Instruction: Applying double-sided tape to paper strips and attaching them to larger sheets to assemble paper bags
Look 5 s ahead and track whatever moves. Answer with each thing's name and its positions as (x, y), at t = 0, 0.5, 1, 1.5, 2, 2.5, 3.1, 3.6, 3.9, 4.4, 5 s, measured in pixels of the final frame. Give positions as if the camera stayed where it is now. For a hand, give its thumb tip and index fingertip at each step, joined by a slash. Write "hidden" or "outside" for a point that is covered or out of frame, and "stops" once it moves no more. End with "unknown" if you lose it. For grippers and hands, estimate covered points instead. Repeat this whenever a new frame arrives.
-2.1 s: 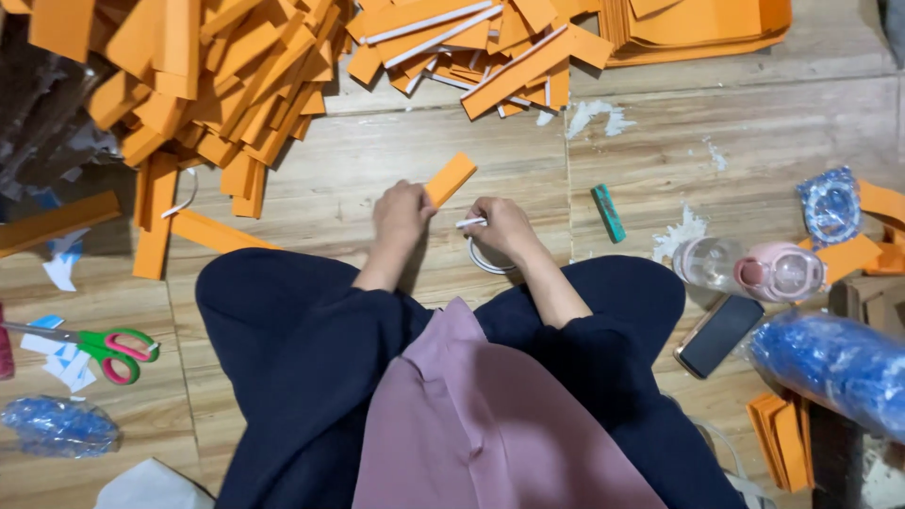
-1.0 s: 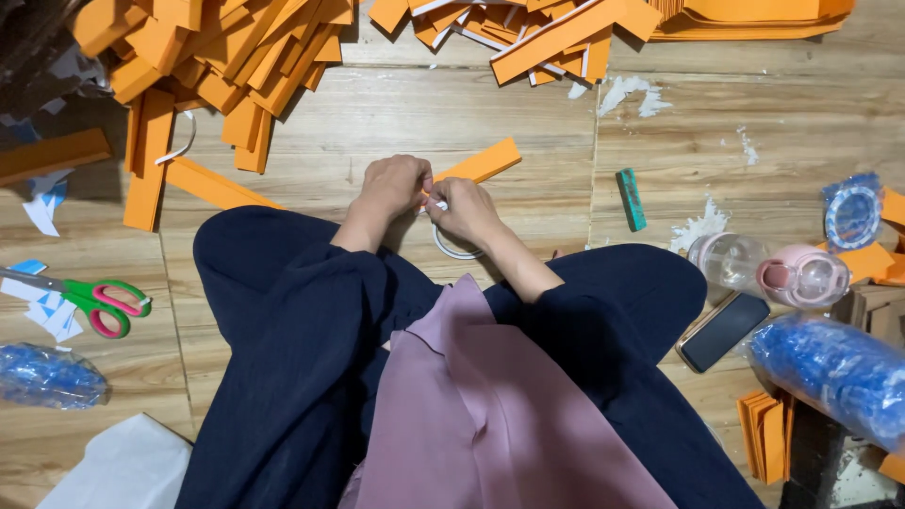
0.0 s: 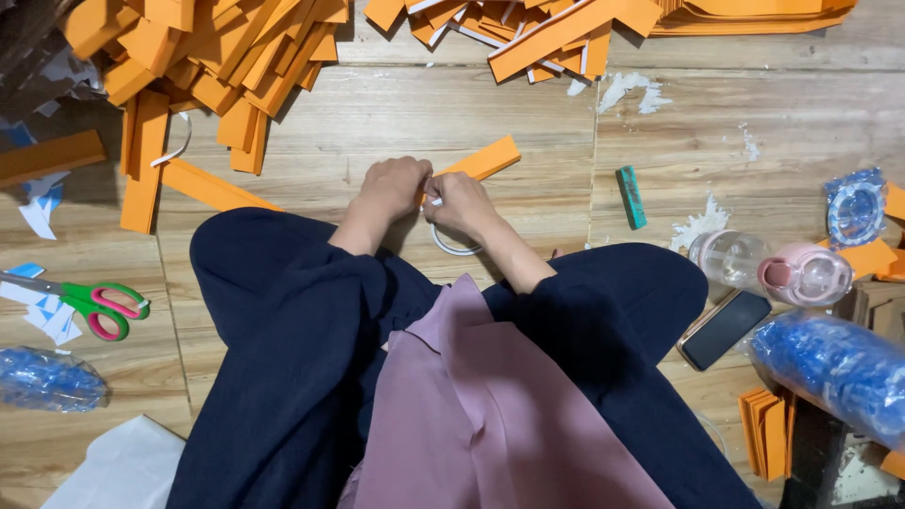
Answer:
orange paper strip: (464, 171) (458, 172) (461, 171) (462, 171) (461, 171) (459, 170) (449, 169) (447, 171) (443, 173) (434, 175) (402, 176)
white double-sided tape roll: (457, 230) (512, 195) (552, 181) (551, 186) (549, 187) (547, 188) (533, 209) (530, 215) (526, 214) (547, 179) (511, 272)
left hand: (413, 200)/(425, 185) (417, 194)/(432, 168) (409, 185)/(427, 168) (408, 186)/(426, 170) (407, 188)/(426, 169) (407, 187)/(427, 169) (510, 241)/(510, 182) (462, 234)/(423, 181) (480, 227)/(448, 171) (505, 242)/(492, 181) (443, 180)/(432, 180)
right hand: (421, 206)/(435, 208) (476, 186)/(485, 180) (523, 166)/(528, 164) (523, 162)/(526, 158) (522, 160)/(525, 157) (520, 156)/(524, 155) (512, 176)/(518, 179) (510, 181)/(514, 185) (508, 179)/(511, 182) (498, 182)/(501, 175) (463, 244)/(471, 225)

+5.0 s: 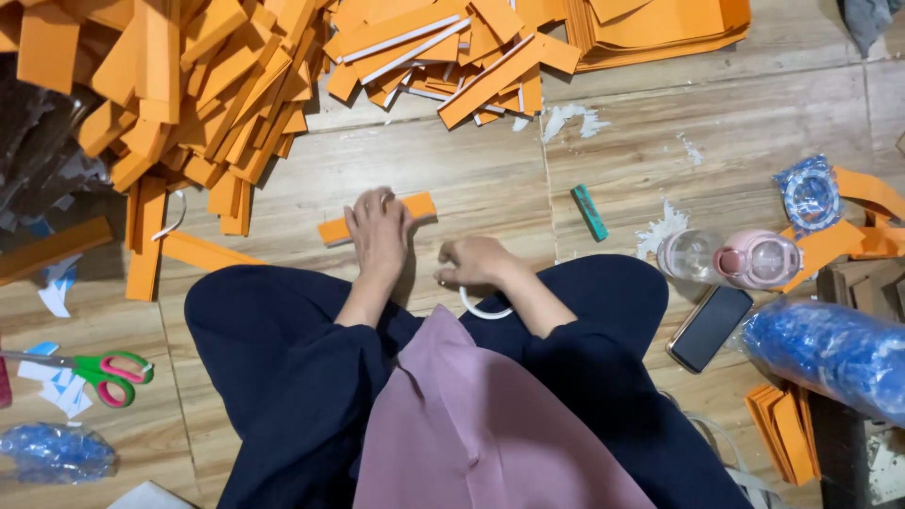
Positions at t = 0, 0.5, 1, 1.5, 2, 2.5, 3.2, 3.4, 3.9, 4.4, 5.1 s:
orange paper strip: (376, 219) (381, 149) (389, 48) (389, 48) (389, 48) hidden hidden hidden hidden hidden hidden
white double-sided tape roll: (486, 294) (532, 213) (548, 214) stops
large folded orange printed sheet: (658, 11) (658, 11) outside outside (290, 107) (337, 187) (380, 148) (375, 147) (373, 129) (270, 118) (267, 103)
left hand: (413, 218)/(403, 218) (425, 31)/outside (429, 208)/(408, 166) (429, 210)/(408, 164) (346, 196)/(329, 186) (274, 246)/(253, 213) (439, 280)/(423, 229) (461, 282)/(427, 213) (464, 248)/(419, 195) (30, 250)/(8, 228) (370, 227)/(343, 179)
right hand: (436, 272)/(443, 255) (512, 172)/(533, 170) (572, 32)/(612, 1) outside (372, 261)/(365, 237) (473, 206)/(461, 186) (463, 229)/(475, 201) (463, 220)/(459, 205) (450, 213)/(450, 197) (481, 190)/(476, 171) (460, 151)/(467, 151)

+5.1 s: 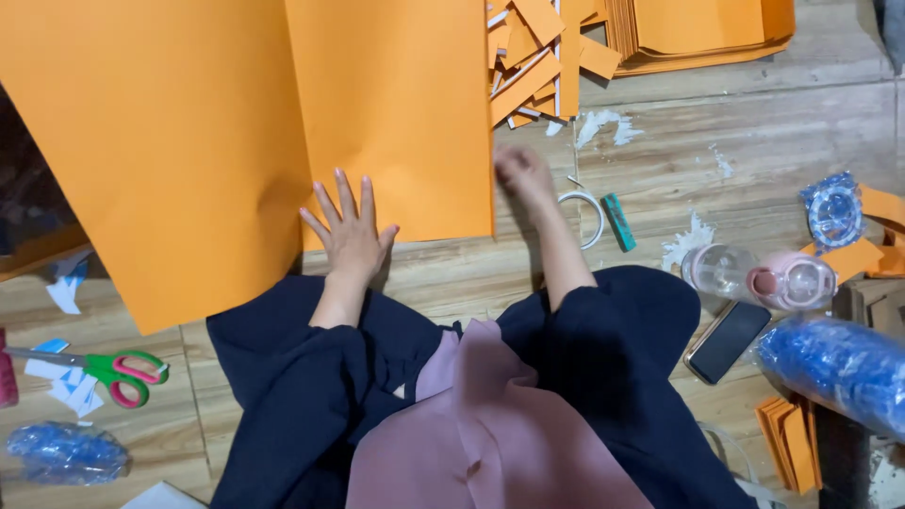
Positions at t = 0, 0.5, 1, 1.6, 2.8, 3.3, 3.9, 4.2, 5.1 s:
large folded orange printed sheet: (297, 99) (320, 93) (381, 106) (359, 81) (336, 122) (340, 120) stops
orange paper strip: (523, 89) (578, 78) (519, 134) (504, 173) (444, 201) (486, 162) (431, 215) (425, 229) (419, 225)
left hand: (393, 230)/(368, 181) (438, 245)/(421, 189) (353, 281)/(326, 250) (252, 213)/(203, 199) (401, 251)/(373, 214) (374, 237)/(328, 196) (408, 247)/(382, 215) (400, 246)/(394, 243) (388, 237)/(383, 242)
right hand: (492, 156)/(497, 156) (565, 93)/(571, 99) (527, 148)/(530, 133) (532, 188)/(533, 185) (478, 201)/(476, 195) (500, 179)/(511, 158) (459, 206)/(456, 198) (448, 217)/(445, 212) (470, 195)/(467, 188)

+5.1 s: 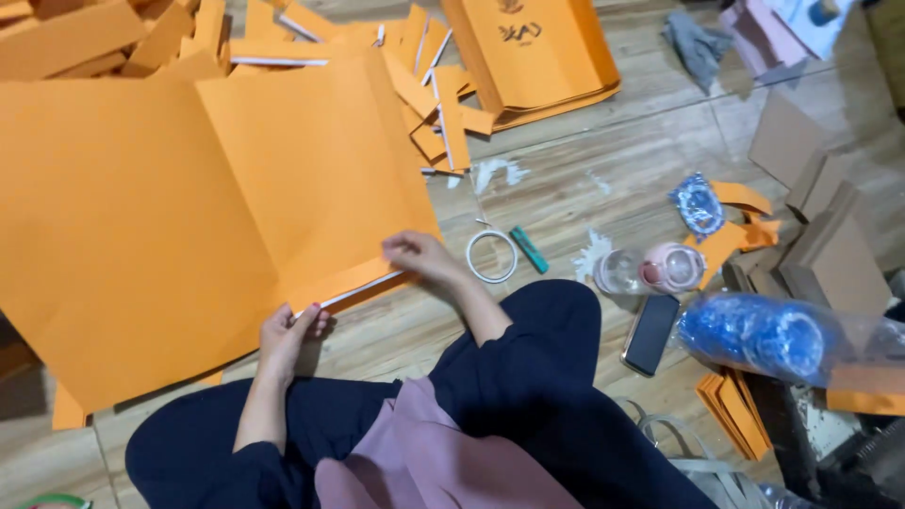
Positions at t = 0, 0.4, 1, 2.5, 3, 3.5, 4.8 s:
orange paper strip: (344, 286) (354, 285) (363, 280) (360, 304) stops
left hand: (319, 304)/(315, 310) (336, 306)/(326, 314) (338, 314)/(332, 316) (314, 313)/(297, 304) stops
right hand: (386, 249)/(384, 243) (385, 280)/(385, 249) (393, 265)/(395, 228) (398, 308)/(405, 305) stops

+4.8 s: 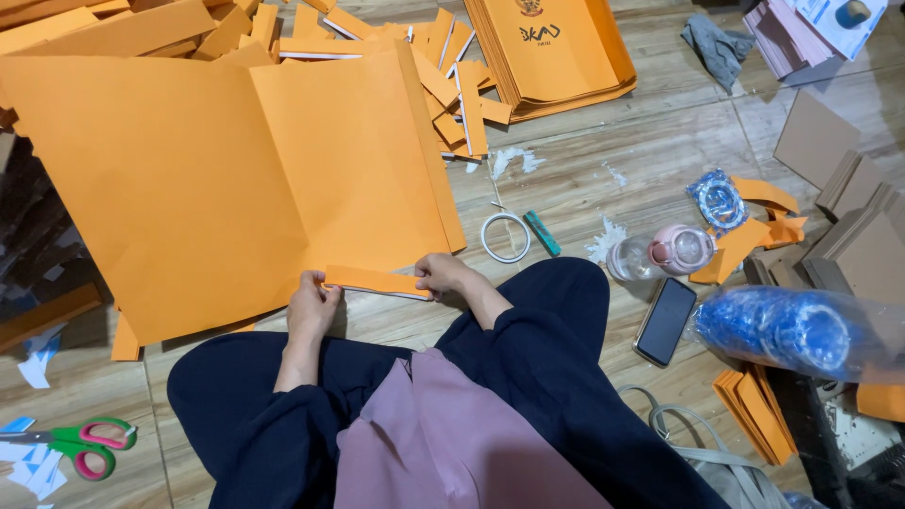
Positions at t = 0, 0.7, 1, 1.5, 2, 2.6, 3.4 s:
large folded orange printed sheet: (284, 175) (284, 175) (284, 175) (285, 177) (295, 166) (365, 165) (426, 126)
orange paper strip: (378, 283) (378, 282) (365, 228) (463, 108) (450, 97) (450, 97) hidden
left hand: (338, 290)/(323, 280) (338, 291)/(322, 281) (315, 270)/(293, 252) (155, 306)/(115, 312) (182, 277)/(172, 276) (312, 267)/(293, 264) (403, 282)/(408, 263)
right hand: (416, 287)/(421, 286) (419, 288)/(417, 283) (416, 240)/(412, 233) (492, 142)/(496, 116) (444, 232)/(455, 214) (446, 233)/(440, 222) (441, 288)/(438, 282)

